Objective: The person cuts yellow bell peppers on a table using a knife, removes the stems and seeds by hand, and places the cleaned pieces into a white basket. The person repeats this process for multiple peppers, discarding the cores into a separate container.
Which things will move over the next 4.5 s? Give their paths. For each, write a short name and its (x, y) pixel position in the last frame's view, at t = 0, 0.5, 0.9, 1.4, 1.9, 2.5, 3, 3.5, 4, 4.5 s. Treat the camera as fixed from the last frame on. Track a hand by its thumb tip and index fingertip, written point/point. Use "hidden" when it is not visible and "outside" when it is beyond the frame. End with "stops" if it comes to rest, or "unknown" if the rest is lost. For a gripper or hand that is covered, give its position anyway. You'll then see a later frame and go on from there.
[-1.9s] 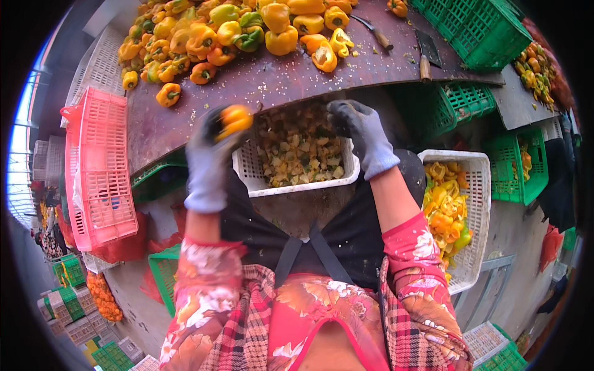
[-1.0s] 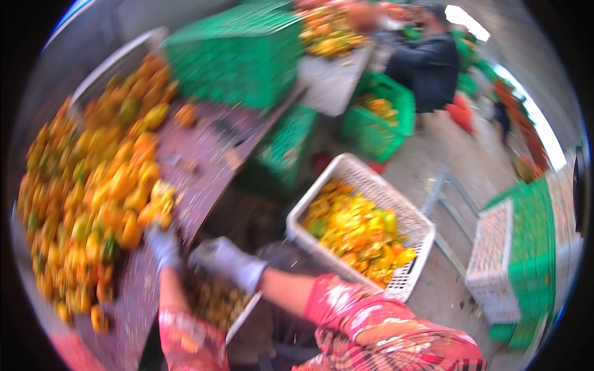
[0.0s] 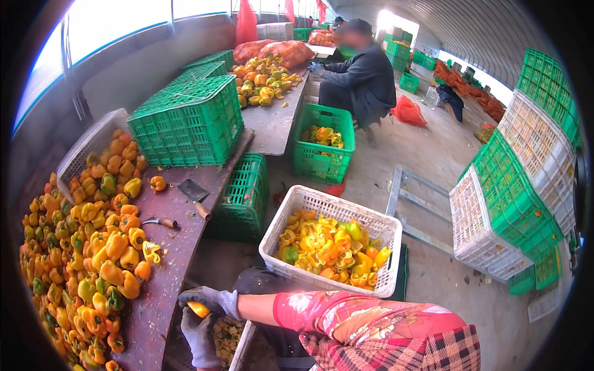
large yellow-orange pepper half: (198, 308) (196, 310) (197, 311) (205, 285) (191, 284) (185, 293) outside outside outside outside
left hand: (214, 317)/(199, 302) (208, 315)/(194, 305) (205, 317)/(197, 310) (209, 331)/(191, 322) (175, 308)/(179, 300) (168, 319)/(161, 306) unknown
right hand: (183, 301)/(182, 305) (190, 312)/(186, 310) (194, 314)/(189, 312) (187, 272)/(185, 283) (186, 274)/(179, 274) (192, 252)/(186, 264) (184, 272)/(183, 279) (192, 274)/(191, 282) (208, 278)/(212, 283) (209, 325)/(217, 326)

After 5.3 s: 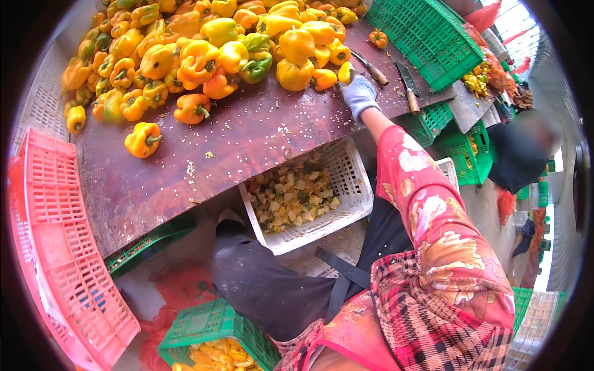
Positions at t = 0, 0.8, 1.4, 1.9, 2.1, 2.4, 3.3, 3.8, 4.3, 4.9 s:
yellow pepper half: (345, 72) (377, 151) (388, 157) (395, 166) (381, 142) (357, 163) hidden hidden hidden hidden
yellow-orange bell pepper: (143, 140) (143, 140) (143, 140) (143, 140) (143, 140) (143, 140) (143, 140) (176, 142) (285, 126) (282, 122)
cleaver with wooden handle: (407, 83) (407, 83) (407, 83) (407, 83) (407, 83) (407, 83) (407, 83) (403, 81) (390, 75) (299, 113)
left hand: (166, 343)/(158, 341) (389, 158)/(376, 144) (403, 176)/(391, 163) (399, 184)/(393, 168) (352, 193)/(355, 173) (358, 176)/(347, 161) (158, 178)/(125, 167) (174, 158)/(156, 142) (281, 146)/(264, 122) (290, 138)/(279, 126)
right hand: (338, 83)/(351, 70) (367, 134)/(352, 132) (360, 154)/(352, 133) (366, 159)/(357, 137) (363, 140)/(355, 136) (346, 166)/(340, 142) (387, 112)/(378, 116) (401, 91)/(408, 94) (401, 103)/(398, 87) (334, 149)/(326, 134)

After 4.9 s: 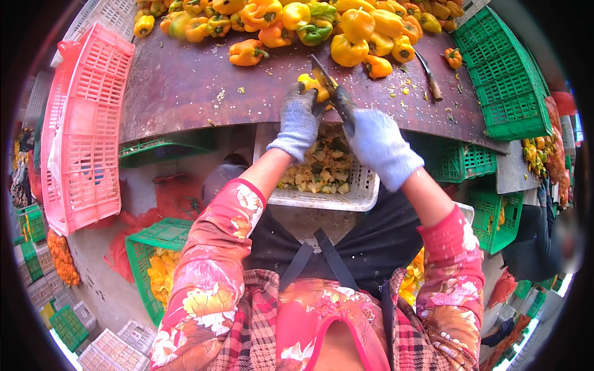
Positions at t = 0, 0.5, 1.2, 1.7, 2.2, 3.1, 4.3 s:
yellow-orange bell pepper: (315, 86) (314, 90) (363, 82) stops
orange bell pepper with green stem: (246, 53) (246, 53) (298, 92) (289, 90) (293, 89) (336, 79) (336, 79)
lobed yellow bell pepper: (261, 12) (261, 12) (261, 12) (261, 12) (261, 12) (271, 94) (222, 83)
cleaver with wooden handle: (329, 82) (345, 82) (336, 91) (300, 82) (311, 68) (300, 79) (305, 78)
left hand: (320, 105)/(314, 90) (313, 104)/(308, 83) (286, 104)/(288, 78) (291, 103)/(285, 86) (296, 99)/(285, 80) (264, 98)/(256, 88) (280, 34)/(265, 29)
right hand: (349, 128)/(348, 112) (354, 107)/(355, 93) (346, 121)/(346, 104) (325, 121)/(319, 99) (324, 101)/(324, 88) (318, 120)/(318, 98) (310, 116)/(318, 84)

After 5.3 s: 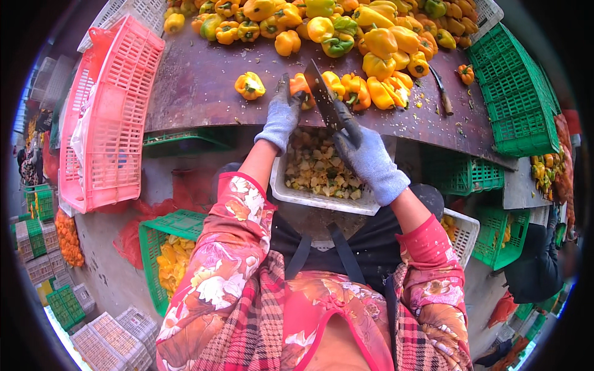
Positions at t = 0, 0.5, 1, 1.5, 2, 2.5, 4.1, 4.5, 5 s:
orange bell pepper: (301, 88) (300, 84) (290, 67) stops
golden bell pepper: (288, 43) (288, 43) (293, 41) (287, 63) (300, 101) (298, 105) (296, 111) (338, 128) (374, 146)
cleaver with wooden handle: (322, 95) (306, 74) (320, 95) (319, 84) (335, 105) (315, 102) (435, 126) stops
left hand: (304, 94)/(286, 75) (302, 93)/(289, 79) (293, 51)/(278, 33) (259, 57)/(278, 62) (289, 89)/(284, 90) (288, 97)/(284, 90) (289, 119)/(291, 96) (329, 136)/(325, 113) (360, 156)/(357, 140)
right hand: (340, 135)/(338, 111) (316, 105)/(314, 98) (334, 144)/(336, 113) (329, 119)/(331, 95) (343, 145)/(347, 117) (333, 153)/(333, 126) (427, 136)/(431, 137) (402, 120)/(393, 120) (378, 136)/(372, 124)

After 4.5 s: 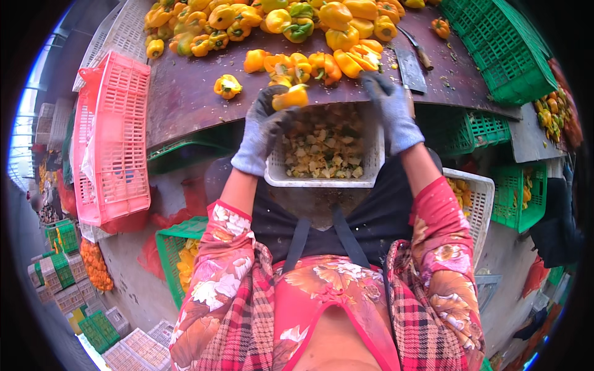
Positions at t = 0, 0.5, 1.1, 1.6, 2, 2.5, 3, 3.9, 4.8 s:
golden bell pepper: (291, 98) (334, 106) (354, 117) (349, 118) (358, 121) (342, 107) (321, 108) (307, 121) (298, 170)
small curved knife: (419, 50) (419, 50) (419, 50) (419, 50) (419, 50) (419, 50) (420, 43) (301, 124) (339, 146)
left hand: (297, 111)/(289, 91) (336, 125)/(330, 110) (360, 134)/(360, 121) (349, 128)/(344, 118) (319, 131)/(316, 108) (337, 110)/(333, 106) (321, 105)/(320, 107) (309, 129)/(307, 130) (305, 175)/(298, 134)
right hand: (371, 80)/(364, 84) (346, 100)/(341, 92) (348, 96)/(338, 107) (355, 96)/(346, 105) (358, 100)/(345, 103) (396, 58)/(400, 57) (420, 45)/(429, 49) (324, 146)/(325, 136) (337, 156)/(342, 152)

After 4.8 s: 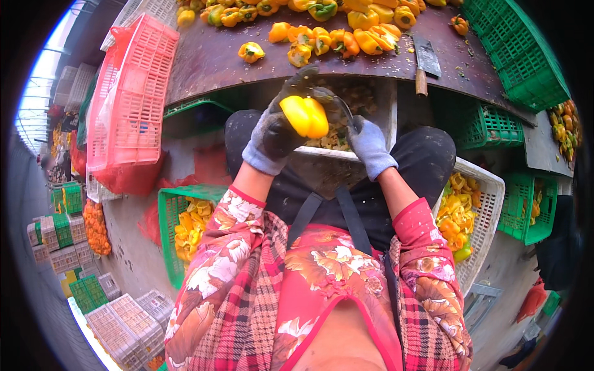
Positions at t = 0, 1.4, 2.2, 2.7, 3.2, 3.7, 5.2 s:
golden pepper half: (299, 55) (299, 55) (309, 49) (317, 66) (318, 90) (329, 97) (351, 115)
small curved knife: (350, 118) (355, 105) (359, 98) (337, 101) (323, 87) (350, 93) (356, 101)
left hand: (311, 120)/(308, 84) (441, 128)/(444, 113) (309, 53)/(303, 47) (317, 66)/(315, 61) (304, 85)/(311, 84) (317, 94)/(326, 89) (345, 127)/(342, 115)
right hand: (347, 126)/(352, 124) (351, 119)/(355, 116) (352, 113)/(354, 110) (340, 105)/(344, 90) (335, 117)/(339, 96) (351, 100)/(342, 103) (355, 102)/(340, 106)

